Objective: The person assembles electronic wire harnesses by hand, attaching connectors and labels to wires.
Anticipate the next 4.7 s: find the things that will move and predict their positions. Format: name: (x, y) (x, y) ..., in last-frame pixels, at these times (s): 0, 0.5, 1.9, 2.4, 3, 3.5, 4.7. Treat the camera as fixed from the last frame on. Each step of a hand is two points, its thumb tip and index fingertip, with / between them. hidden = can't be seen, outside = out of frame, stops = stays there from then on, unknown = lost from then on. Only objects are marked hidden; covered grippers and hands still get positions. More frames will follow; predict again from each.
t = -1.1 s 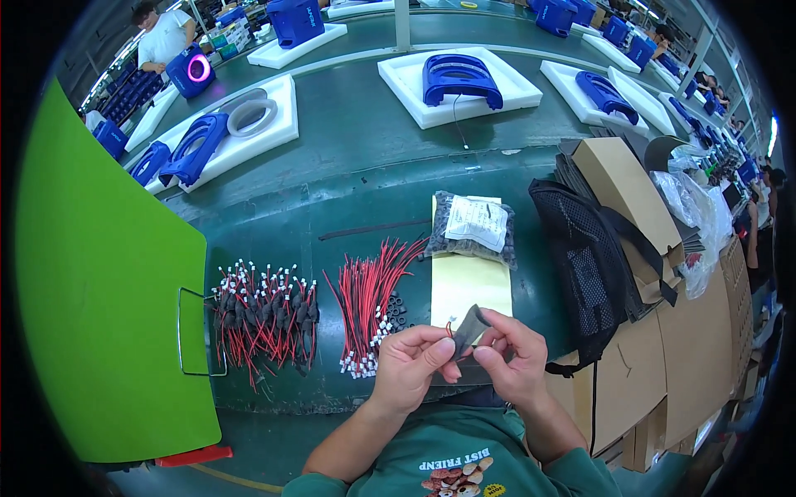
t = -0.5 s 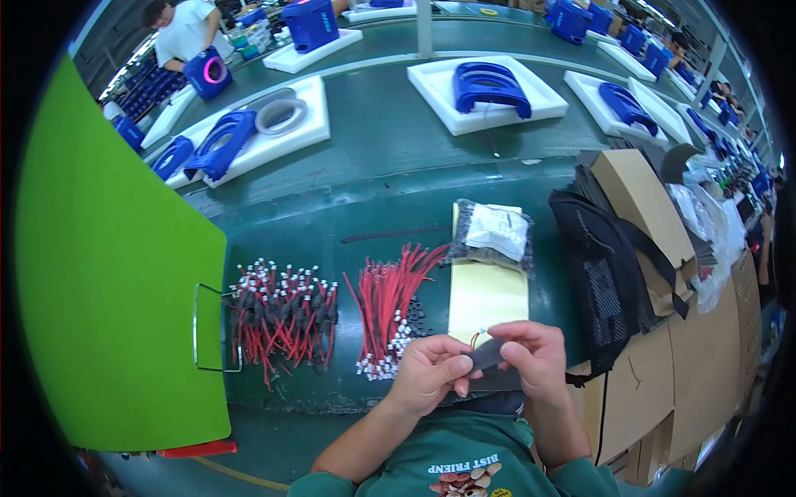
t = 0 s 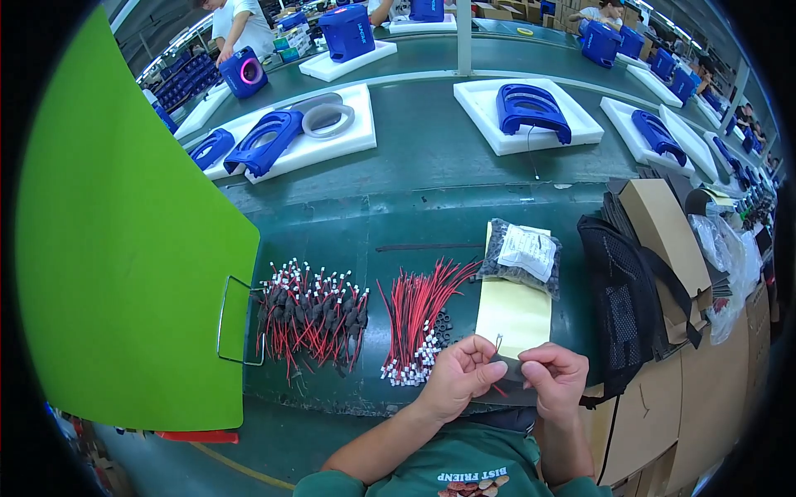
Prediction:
red wire harness with white connector: (494, 365) (505, 366) (505, 374) (501, 378) (510, 372) (337, 342) hidden
left hand: (499, 364)/(492, 352) (499, 358)/(505, 355) (502, 373)/(504, 377) (496, 374)/(506, 386) (502, 372)/(512, 378) (329, 344)/(347, 354) (298, 344)/(298, 340)
right hand: (526, 362)/(524, 355) (521, 359)/(522, 352) (511, 371)/(507, 359) (506, 378)/(500, 368) (510, 372)/(518, 372) (561, 328)/(556, 334) (547, 327)/(549, 329)

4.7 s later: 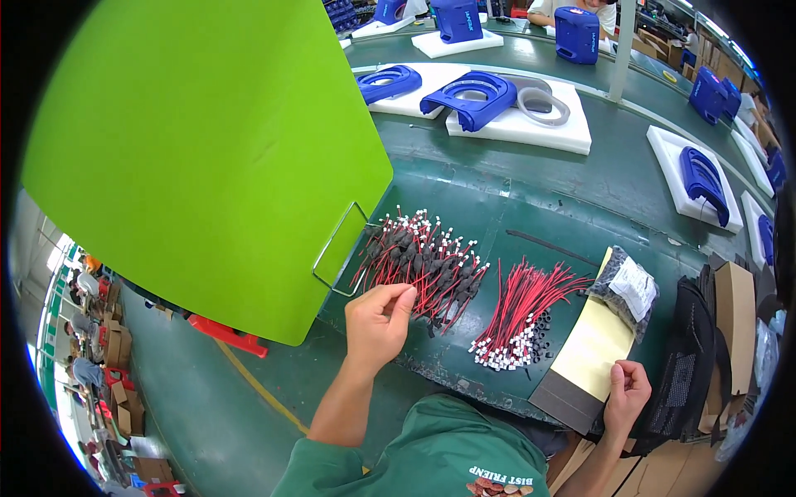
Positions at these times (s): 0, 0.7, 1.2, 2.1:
large green board with metal clip: (218, 155) (213, 160) (216, 154) (293, 168)
left hand: (407, 289)/(406, 286) (365, 254)/(356, 241) (354, 236)/(349, 223) (466, 329)/(462, 315)

